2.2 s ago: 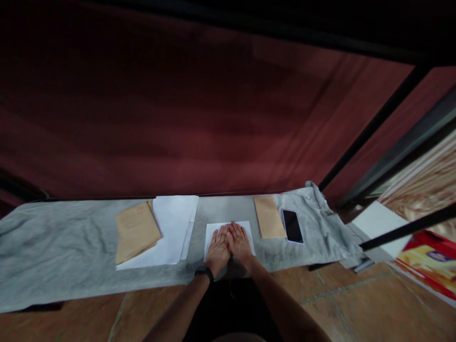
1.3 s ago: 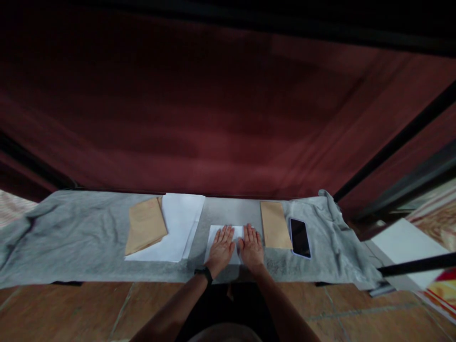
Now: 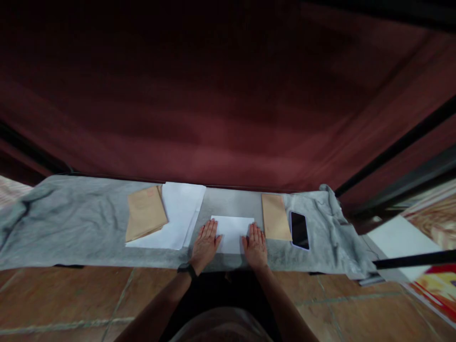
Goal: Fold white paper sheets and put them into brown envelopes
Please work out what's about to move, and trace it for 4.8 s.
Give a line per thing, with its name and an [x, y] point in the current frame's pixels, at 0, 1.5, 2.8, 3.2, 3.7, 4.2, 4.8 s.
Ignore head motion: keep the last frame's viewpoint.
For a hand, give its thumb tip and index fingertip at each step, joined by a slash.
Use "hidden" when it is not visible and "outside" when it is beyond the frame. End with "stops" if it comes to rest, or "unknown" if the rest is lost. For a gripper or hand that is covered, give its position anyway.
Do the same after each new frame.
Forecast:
left hand: [220, 237]/[217, 223] [243, 231]/[244, 220] [218, 234]/[215, 221] [229, 246]/[233, 232] [228, 254]/[227, 237] [229, 254]/[231, 238] [233, 246]/[231, 230]
right hand: [245, 237]/[252, 224] [246, 257]/[249, 242] [244, 232]/[248, 220] [236, 240]/[235, 227] [246, 248]/[251, 233] [240, 245]/[237, 230] [242, 232]/[244, 220]

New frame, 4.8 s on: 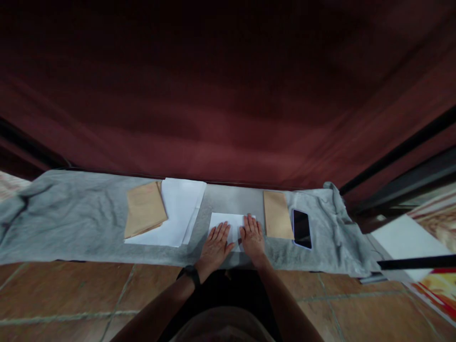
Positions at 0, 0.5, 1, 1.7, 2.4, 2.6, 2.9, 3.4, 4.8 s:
left hand: [233, 244]/[232, 227] [225, 225]/[225, 214] [221, 216]/[223, 216] [219, 217]/[225, 215] [234, 233]/[232, 220] [228, 232]/[227, 219] [227, 238]/[227, 223] [225, 250]/[231, 237] [229, 229]/[230, 217]
right hand: [243, 230]/[245, 218] [242, 229]/[245, 217] [243, 230]/[245, 218] [233, 232]/[233, 222] [241, 232]/[244, 219] [245, 232]/[249, 220] [256, 247]/[256, 233] [256, 253]/[254, 240] [242, 228]/[245, 216]

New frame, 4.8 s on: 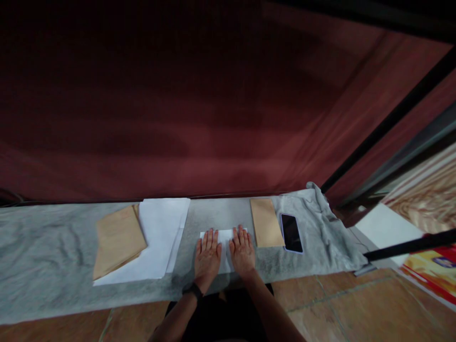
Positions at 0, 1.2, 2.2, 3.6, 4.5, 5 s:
left hand: [217, 247]/[218, 232] [216, 248]/[210, 232] [228, 290]/[232, 266] [207, 261]/[204, 244] [215, 249]/[213, 234] [203, 255]/[202, 240]
right hand: [232, 242]/[234, 230] [239, 273]/[244, 253] [236, 274]/[240, 253] [236, 251]/[242, 235] [231, 246]/[234, 232] [239, 258]/[243, 241]

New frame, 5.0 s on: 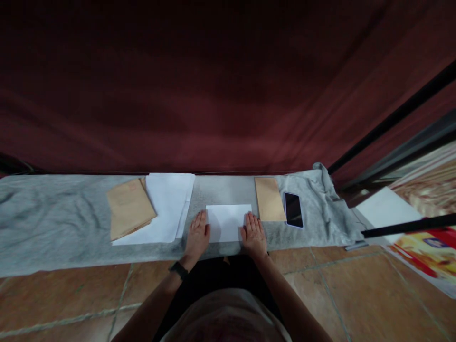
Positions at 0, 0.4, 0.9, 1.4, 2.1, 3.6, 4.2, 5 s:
folded white paper sheet: [229, 222] [229, 223] [233, 208] [229, 214] [224, 221] stops
right hand: [242, 229]/[246, 215] [233, 245]/[234, 229] [241, 217]/[233, 210] [240, 235]/[233, 242] [225, 243]/[224, 227] [225, 231]/[224, 219] [237, 227]/[241, 214] [226, 219]/[225, 209]

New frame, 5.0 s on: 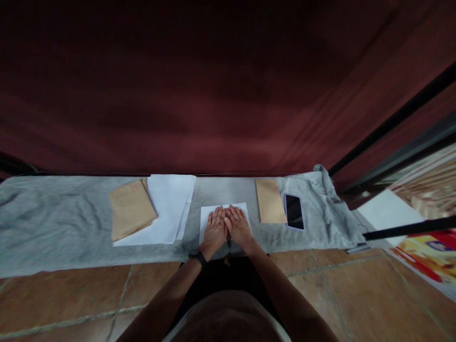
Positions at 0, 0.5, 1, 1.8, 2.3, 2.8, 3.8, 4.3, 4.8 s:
folded white paper sheet: [225, 222] [225, 222] [224, 222] [222, 228] [222, 227] [221, 227] [224, 232] [227, 229] [228, 230]
left hand: [223, 224]/[226, 210] [216, 222]/[212, 210] [213, 216]/[214, 204] [205, 227]/[204, 230] [200, 228]/[203, 227] [203, 238]/[212, 232] [207, 258]/[222, 243] [207, 245]/[222, 237] [206, 248]/[222, 238]
right hand: [227, 221]/[226, 211] [234, 218]/[238, 206] [239, 235]/[241, 220] [237, 246]/[230, 231] [241, 245]/[231, 237] [242, 243]/[231, 236] [241, 260]/[228, 243] [231, 259]/[225, 242] [235, 230]/[230, 220]

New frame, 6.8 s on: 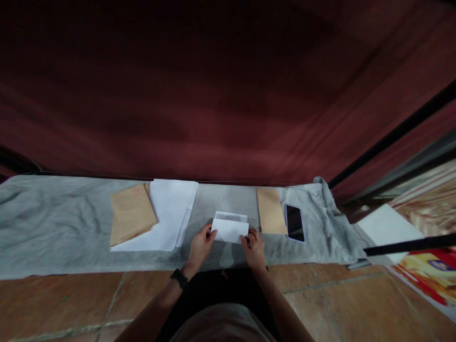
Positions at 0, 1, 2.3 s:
left hand: [215, 231]/[216, 228] [218, 221]/[217, 214] [213, 232]/[211, 223]
right hand: [243, 237]/[243, 236] [242, 230]/[244, 218] [232, 240]/[231, 226]

